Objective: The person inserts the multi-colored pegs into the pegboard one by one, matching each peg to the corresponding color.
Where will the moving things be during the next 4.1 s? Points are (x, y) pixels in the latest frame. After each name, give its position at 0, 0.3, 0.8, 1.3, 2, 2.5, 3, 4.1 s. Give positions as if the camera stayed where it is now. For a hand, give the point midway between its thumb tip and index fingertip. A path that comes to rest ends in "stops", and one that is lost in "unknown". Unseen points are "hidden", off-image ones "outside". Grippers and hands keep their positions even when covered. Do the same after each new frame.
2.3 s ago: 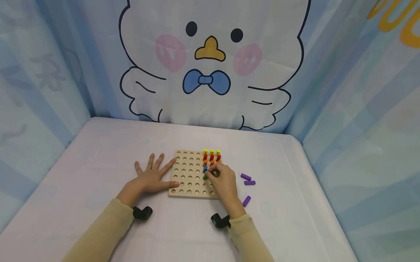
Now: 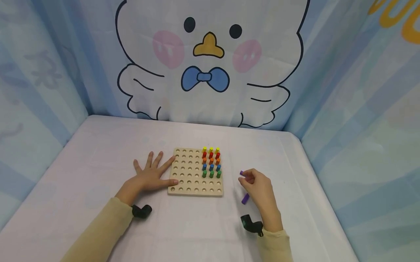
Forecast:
purple peg: (245, 199) (245, 199) (244, 196) (240, 189) (228, 188) (222, 181) stops
right hand: (242, 177) (250, 188) (243, 194) (238, 191) (230, 182) (227, 177) (226, 177) (223, 178)

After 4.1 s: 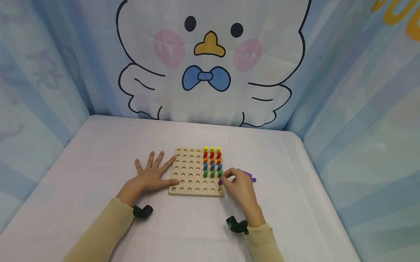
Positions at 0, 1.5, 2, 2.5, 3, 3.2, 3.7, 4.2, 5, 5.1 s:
purple peg: (248, 174) (247, 174) (243, 178) (240, 176) (235, 173) (231, 171) (223, 173) (216, 176) (212, 180) (213, 180)
purple peg: (253, 180) (252, 177) hidden hidden hidden (241, 191) stops
right hand: (224, 178) (247, 174) (242, 178) (239, 177) (233, 171) (230, 171) (226, 169) (220, 172) (213, 179) (213, 179)

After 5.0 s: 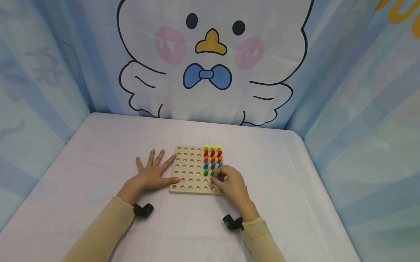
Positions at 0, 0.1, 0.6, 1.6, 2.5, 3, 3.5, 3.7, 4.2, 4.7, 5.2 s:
purple peg: (242, 190) (242, 190) (242, 190) (242, 190) (240, 186) (234, 180) (223, 177) (215, 174) (207, 177) (207, 178) hidden
right hand: (214, 178) (214, 178) (215, 178) (240, 183) (239, 187) (234, 181) (226, 176) (222, 173) (212, 174) (211, 174) unknown

